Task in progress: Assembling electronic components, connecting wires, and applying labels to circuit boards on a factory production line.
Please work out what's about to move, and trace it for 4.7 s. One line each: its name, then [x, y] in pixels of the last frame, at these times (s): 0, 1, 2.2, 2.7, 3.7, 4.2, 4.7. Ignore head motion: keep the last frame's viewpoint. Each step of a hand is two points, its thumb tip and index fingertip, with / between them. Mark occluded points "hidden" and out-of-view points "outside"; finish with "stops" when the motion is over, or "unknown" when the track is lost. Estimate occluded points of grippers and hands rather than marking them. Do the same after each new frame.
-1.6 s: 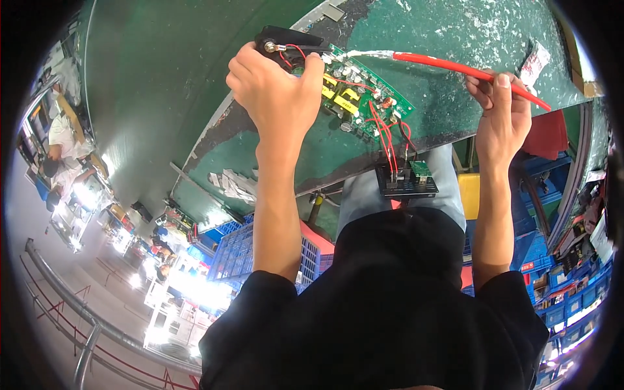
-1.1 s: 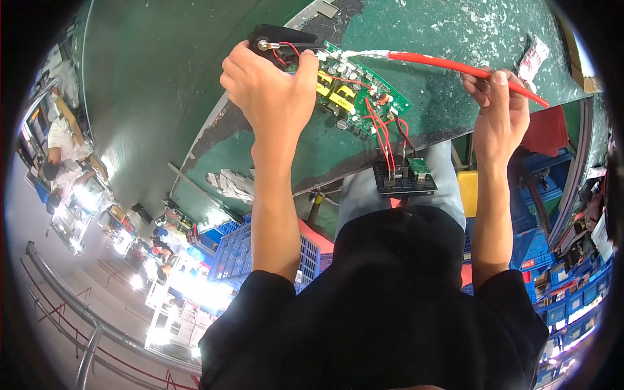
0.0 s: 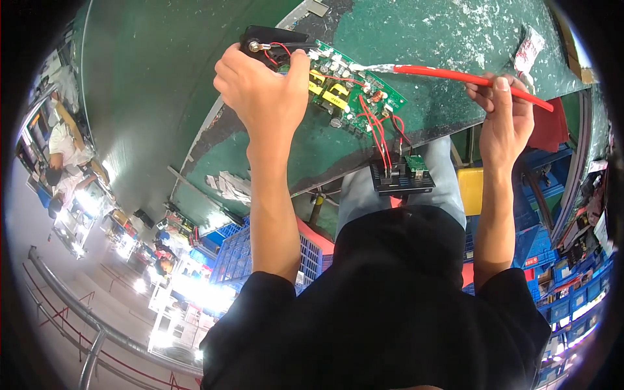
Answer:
green circuit board assembly with black end panels: hidden hidden [329, 93] [328, 90] [353, 71] stops
long red-handled brush: [454, 76] [459, 84] [459, 84] [558, 84] hidden hidden hidden
right hand: [506, 81]/[497, 74] [511, 91]/[502, 84] [506, 87]/[495, 80] [587, 135]/[585, 128] [552, 64]/[534, 57] [529, 91]/[533, 88] [551, 67]/[542, 46]

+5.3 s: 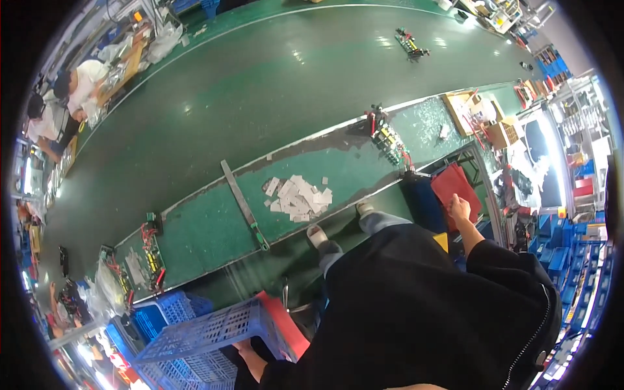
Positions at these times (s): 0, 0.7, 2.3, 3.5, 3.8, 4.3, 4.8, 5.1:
green circuit board assembly with black end panels: [387, 137] [387, 137] [387, 137] [387, 137] [387, 137] [387, 142] [411, 137] [416, 149]
black metal casing shell: hidden [188, 383] [209, 183] [354, 173] [347, 174] stops
green circuit board assembly with black end panels: [410, 45] [410, 45] [410, 45] [393, 68] [411, 90] [427, 90] stops
left hand: [245, 324]/[239, 317] outside [221, 217]/[224, 216] [350, 185]/[353, 184] [348, 183]/[354, 184] [414, 184]/[408, 187] [411, 179]/[405, 177] [401, 180]/[403, 185]
right hand: [458, 192]/[453, 199] [438, 150]/[435, 156] [347, 175]/[340, 173] [405, 78]/[406, 79] [429, 113]/[429, 113] [381, 119]/[363, 113] [417, 118]/[414, 120] [429, 135]/[424, 138]

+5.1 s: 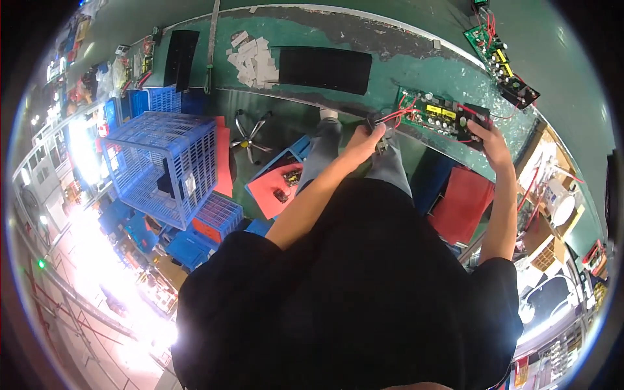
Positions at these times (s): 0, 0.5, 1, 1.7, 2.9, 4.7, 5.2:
green circuit board assembly with black end panels: [436, 113] [453, 131] [477, 163] [435, 150] [469, 150] [489, 207] [484, 207]
black metal casing shell: [325, 69] [319, 71] [335, 57] [417, 118] stops
left hand: [385, 123]/[385, 131] [307, 75]/[307, 76] [338, 45]/[339, 36] [358, 61]/[390, 90] [402, 27]/[400, 27] [390, 54]/[416, 73] [445, 180]/[443, 101]
right hand: [474, 121]/[469, 117] [504, 167]/[495, 147] [500, 241]/[508, 209] [466, 214]/[468, 176] [477, 218]/[482, 186] [491, 265]/[499, 233] [480, 235]/[472, 223]

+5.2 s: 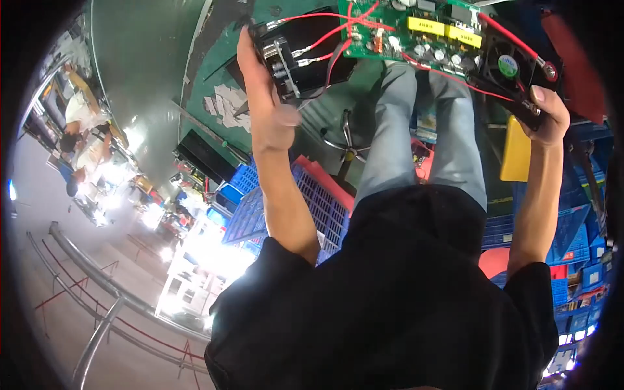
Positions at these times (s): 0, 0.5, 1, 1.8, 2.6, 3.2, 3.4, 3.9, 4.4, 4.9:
green circuit board assembly with black end panels: [424, 34] [410, 42] [399, 42] [380, 42] [331, 43] [285, 54] [272, 62] [268, 63] [290, 46] [182, 44]
black metal casing shell: [310, 49] [310, 49] [310, 49] [310, 49] [310, 49] [310, 49] [310, 49] [310, 49] [287, 54] [175, 61]
left hand: [289, 95]/[256, 31] [280, 105]/[252, 47] [269, 98]/[243, 49] [261, 101]/[254, 50] [273, 56]/[266, 32] [233, 85]/[241, 85] [207, 106]/[223, 100] [270, 80]/[210, 62] [165, 186]/[156, 146] [193, 182]/[200, 156]
right hand: [542, 80]/[517, 72] [518, 76]/[498, 73] [512, 75]/[496, 66] [479, 53]/[471, 32] [362, 23]/[388, 48] [331, 16]/[348, 18] [298, 14]/[317, 24] outside [310, 46]/[311, 51] [206, 20]/[219, 23]

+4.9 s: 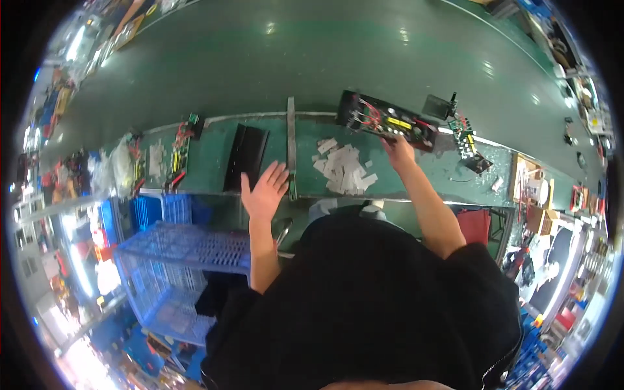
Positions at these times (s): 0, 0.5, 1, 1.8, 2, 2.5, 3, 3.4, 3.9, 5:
green circuit board assembly with black end panels: [392, 121] [367, 65] [369, 72] stops
black metal casing shell: [386, 122] [360, 64] [335, 86] stops
black cloth: hidden hidden hidden [517, 302] [511, 303] [547, 294] [521, 215] [519, 225] [510, 236] [518, 236]
left hand: [243, 173]/[279, 163] [248, 178]/[270, 175] [399, 131]/[403, 134] [489, 157]/[487, 159] [498, 174]/[496, 176] [525, 222]/[518, 227] [518, 225]/[520, 226] [519, 230]/[516, 232] [509, 224]/[507, 233] [530, 229]/[526, 232]
right hand: [402, 127]/[393, 131] [359, 79]/[353, 86] [526, 248]/[524, 251] [510, 304]/[514, 311] [504, 299]/[505, 303] [547, 288]/[545, 287] [527, 221]/[519, 213] [527, 227]/[520, 229] [532, 237]/[536, 233] [524, 235]/[531, 230]

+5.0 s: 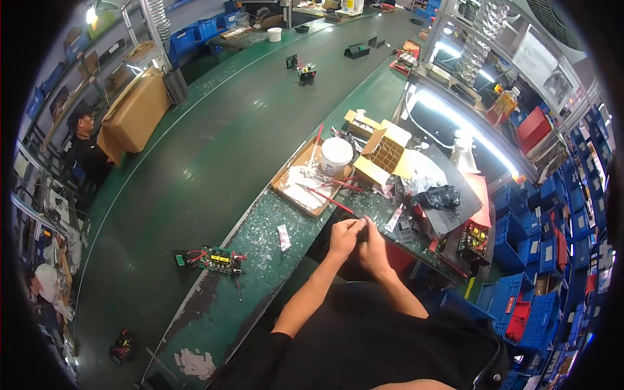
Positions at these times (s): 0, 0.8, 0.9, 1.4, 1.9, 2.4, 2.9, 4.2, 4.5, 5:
green circuit board assembly with black end panels: [217, 259] [217, 259] [217, 259] [222, 269] [242, 286] [243, 284] [243, 285] [243, 284] [240, 286] [236, 288]
left hand: [363, 220]/[368, 224] [223, 314]/[241, 315] [226, 332]/[245, 330] [235, 344]/[243, 344] [260, 298]/[238, 285] [253, 291]/[238, 272] [250, 288]/[239, 273] [250, 292]/[236, 275] [240, 300]/[225, 287] [238, 297]/[219, 280]
right hand: [364, 235]/[367, 217] [390, 212]/[387, 207] [315, 247]/[315, 244] [244, 261]/[250, 254] [270, 260]/[264, 236] [258, 284]/[245, 269] [260, 285]/[246, 270] [264, 279]/[246, 268] [265, 273]/[246, 267] [252, 290]/[230, 269]

